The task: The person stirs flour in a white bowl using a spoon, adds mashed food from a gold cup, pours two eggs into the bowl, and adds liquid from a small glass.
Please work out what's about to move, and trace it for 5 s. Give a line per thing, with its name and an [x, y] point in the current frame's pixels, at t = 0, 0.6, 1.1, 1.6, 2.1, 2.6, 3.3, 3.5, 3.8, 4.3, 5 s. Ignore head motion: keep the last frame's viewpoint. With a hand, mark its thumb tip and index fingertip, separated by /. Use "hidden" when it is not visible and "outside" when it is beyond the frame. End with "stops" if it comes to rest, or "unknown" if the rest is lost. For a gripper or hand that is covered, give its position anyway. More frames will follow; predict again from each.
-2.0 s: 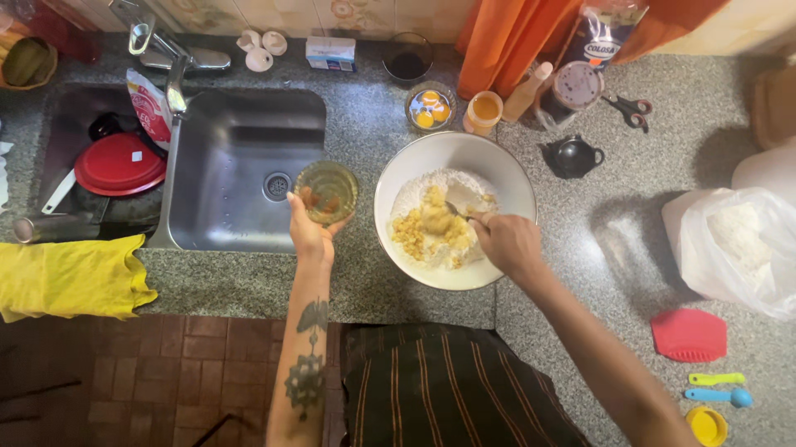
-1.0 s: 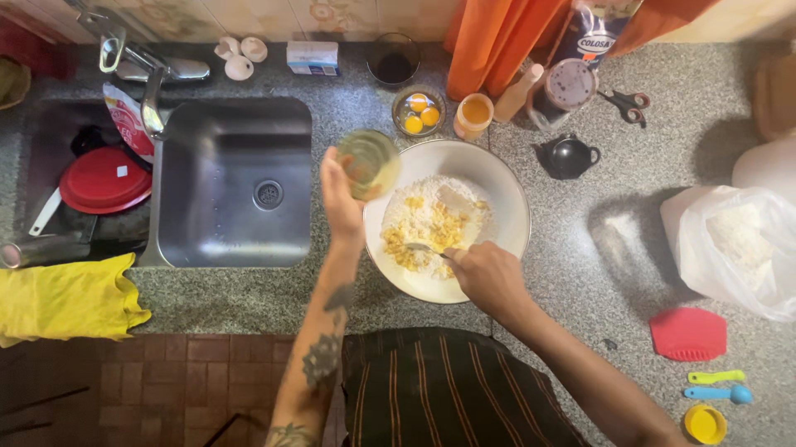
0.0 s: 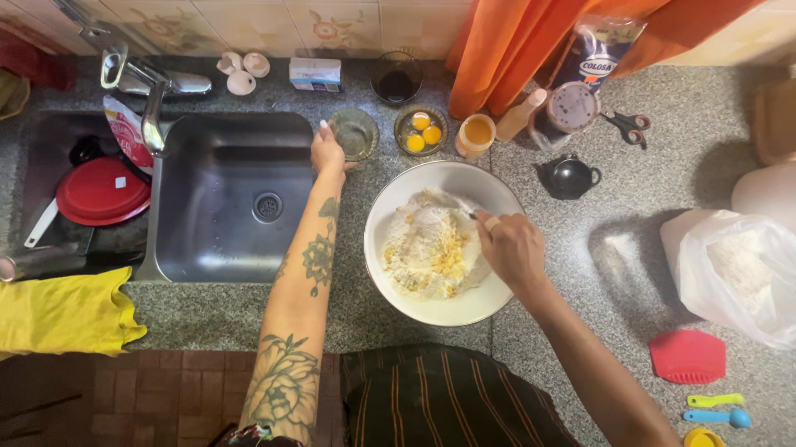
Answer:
metal spoon with black handle: [470, 214] [479, 227] [464, 270] [474, 220] [483, 235] [479, 255] [460, 239] [442, 253] [466, 259] [485, 275] [461, 268]
left hand: [321, 122]/[328, 127] [322, 123]/[329, 123] [324, 118]/[328, 125] [368, 188]/[370, 188] [368, 232]/[372, 218] [379, 278]/[374, 258] [381, 275]/[376, 252] [378, 266]/[376, 247] [379, 236]/[381, 218] [374, 268]/[370, 237] [397, 273]/[383, 251]
right hand: [476, 230]/[491, 238] [487, 240]/[501, 246] [467, 285]/[487, 293] [477, 231]/[492, 238] [497, 243]/[513, 252] [488, 261]/[492, 258] [466, 247]/[468, 241] [447, 263]/[448, 260] [477, 265]/[487, 258] [487, 280]/[494, 281] [468, 276]/[466, 266]

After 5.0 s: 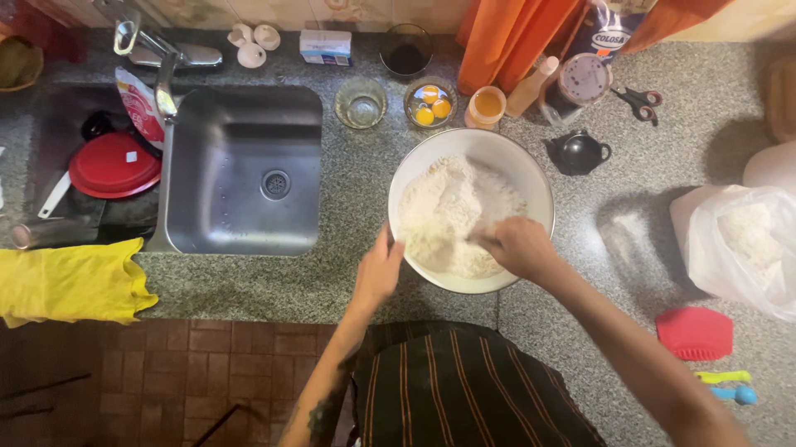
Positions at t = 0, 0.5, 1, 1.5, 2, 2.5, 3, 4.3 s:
metal spoon with black handle: [470, 240] [518, 214] [491, 200] [483, 214] [491, 222] [483, 250] [515, 226] [485, 208]
left hand: [407, 238]/[393, 219] [406, 249]/[387, 210] [427, 273]/[396, 245] [400, 219]/[389, 194] [408, 245]/[388, 221] stops
right hand: [477, 246]/[475, 238] [526, 224]/[533, 239] [494, 205]/[496, 202] [494, 219]/[496, 219] [502, 231]/[506, 231] [495, 253]/[493, 247] [518, 233]/[527, 248] [497, 215]/[489, 210]

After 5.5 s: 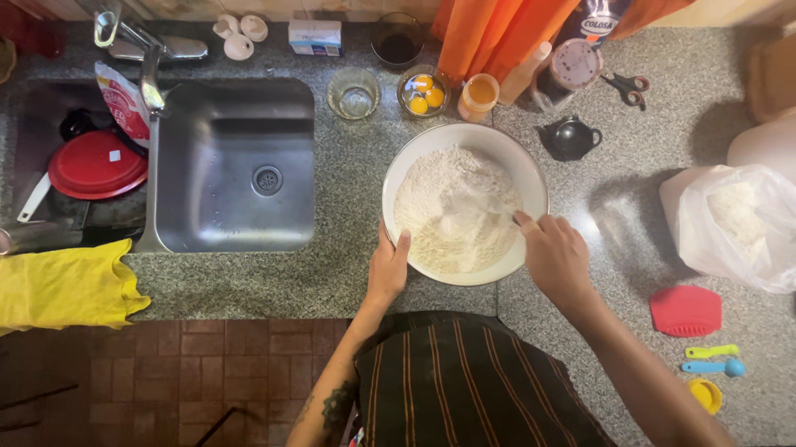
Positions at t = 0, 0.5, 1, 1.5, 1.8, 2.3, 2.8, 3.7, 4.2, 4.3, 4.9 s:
metal spoon with black handle: [514, 217] [542, 237] [556, 235] [571, 223] [569, 225] [582, 221] [621, 215] [590, 160] [582, 153] stops
left hand: [411, 227]/[387, 214] [405, 230]/[387, 212] [408, 227]/[388, 211] [407, 231]/[388, 215] [408, 230]/[390, 215] [409, 230]/[391, 217] [406, 229]/[391, 216] [408, 231]/[392, 222] [410, 231]/[391, 222] [400, 229]/[391, 222] [411, 131]/[428, 77]
right hand: [525, 233]/[520, 218] [545, 254]/[552, 249] [549, 249]/[557, 246] [555, 244]/[560, 240] [551, 248]/[558, 247] [554, 244]/[559, 242] [569, 238]/[581, 227] [563, 184]/[584, 177] [563, 183]/[590, 172] [574, 157]/[595, 149] [506, 119]/[510, 106]

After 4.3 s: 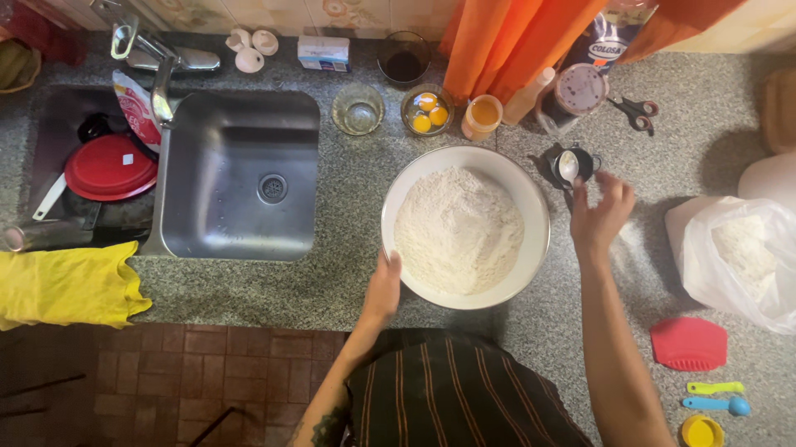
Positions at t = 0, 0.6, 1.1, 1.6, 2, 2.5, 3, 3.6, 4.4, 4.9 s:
small smoky glass cup: [427, 112] [428, 114] [430, 113] [468, 148] [479, 213] [484, 218] [491, 196] [488, 188] [489, 197] [494, 203]
left hand: [395, 248]/[388, 239] [414, 146]/[433, 94] [417, 149]/[441, 88] [450, 189]/[482, 100] [476, 256]/[468, 158] [387, 231]/[364, 199] [383, 242]/[364, 212] [380, 247]/[360, 220] stops
right hand: [577, 180]/[598, 174] [507, 142]/[512, 128] [533, 152]/[538, 142] [509, 129]/[486, 123] [500, 179]/[483, 188] [490, 186]/[500, 205] [476, 194]/[486, 180] [489, 206]/[475, 180] [495, 227]/[477, 194] [501, 230]/[479, 200]

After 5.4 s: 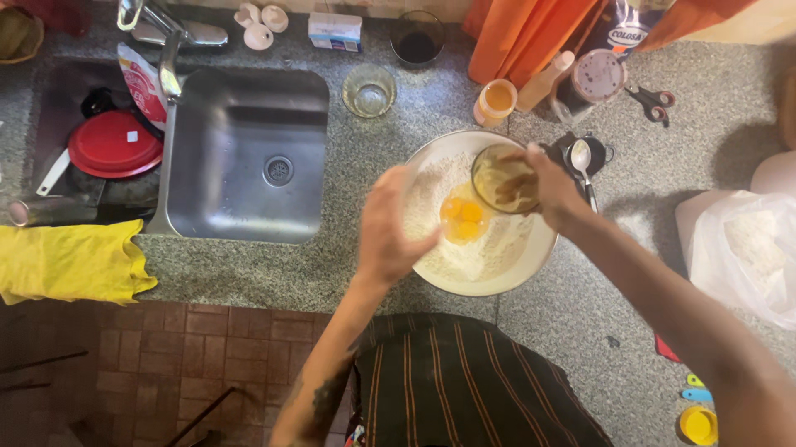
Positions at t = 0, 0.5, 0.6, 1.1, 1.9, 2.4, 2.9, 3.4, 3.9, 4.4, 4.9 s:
small smoky glass cup: [506, 179] [492, 156] [474, 103] [448, 99] [444, 93] stops
small amber ribbed glass cup: [417, 38] [417, 38] [417, 38] [417, 38] [413, 55] [420, 42] [482, 147] [482, 182] [474, 187] [488, 197] [493, 202]
left hand: [444, 229]/[415, 165] [491, 210]/[487, 115] [491, 149]/[461, 67] [443, 137]/[451, 72] [387, 55]/[382, 55] [386, 37]/[395, 39] [456, 143]/[455, 123] [462, 189]/[469, 150] [448, 207]/[457, 163] [458, 210]/[474, 177] [459, 212]/[478, 182]
right hand: [534, 144]/[504, 155] [514, 122]/[489, 137] [525, 114]/[504, 118] [507, 161]/[493, 158] [483, 163]/[478, 147] [492, 78]/[482, 68] [507, 142]/[503, 117] [500, 188]/[501, 152] [492, 202]/[490, 172] [510, 213]/[503, 196] [517, 215]/[507, 205]

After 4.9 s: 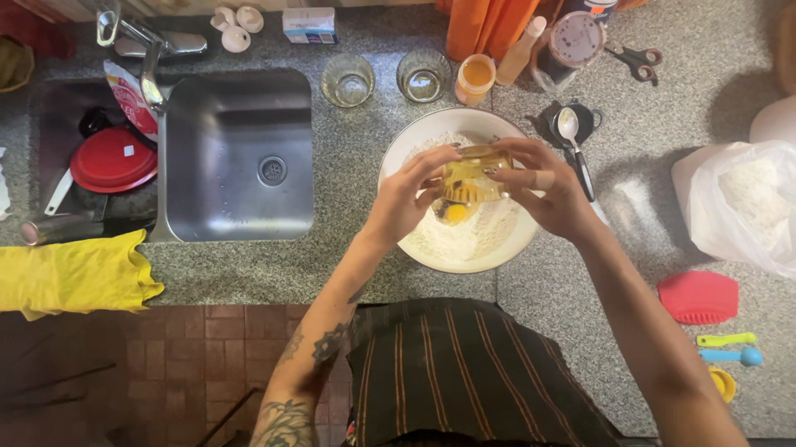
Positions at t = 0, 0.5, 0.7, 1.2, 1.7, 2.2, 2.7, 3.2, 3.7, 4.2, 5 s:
small amber ribbed glass cup: [474, 174] [465, 176] [449, 160] [370, 7] [378, 25] [382, 11] stops
left hand: [445, 189]/[458, 156] [441, 182]/[449, 154] [417, 165]/[429, 139] [336, 27]/[353, 2] [356, 29]/[359, 20] [357, 33]/[349, 20] [309, 192]/[318, 182] [214, 224]/[223, 212] [142, 144]/[148, 147] [174, 130]/[178, 132] [327, 208]/[341, 212]
right hand: [500, 185]/[487, 175] [487, 165]/[480, 144] [476, 146]/[468, 140] [498, 112]/[484, 117] [523, 94]/[516, 95] [553, 115]/[546, 115] [466, 192]/[449, 166] [360, 195]/[364, 182] [301, 212]/[305, 199] [301, 245]/[305, 239] [324, 196]/[322, 175]

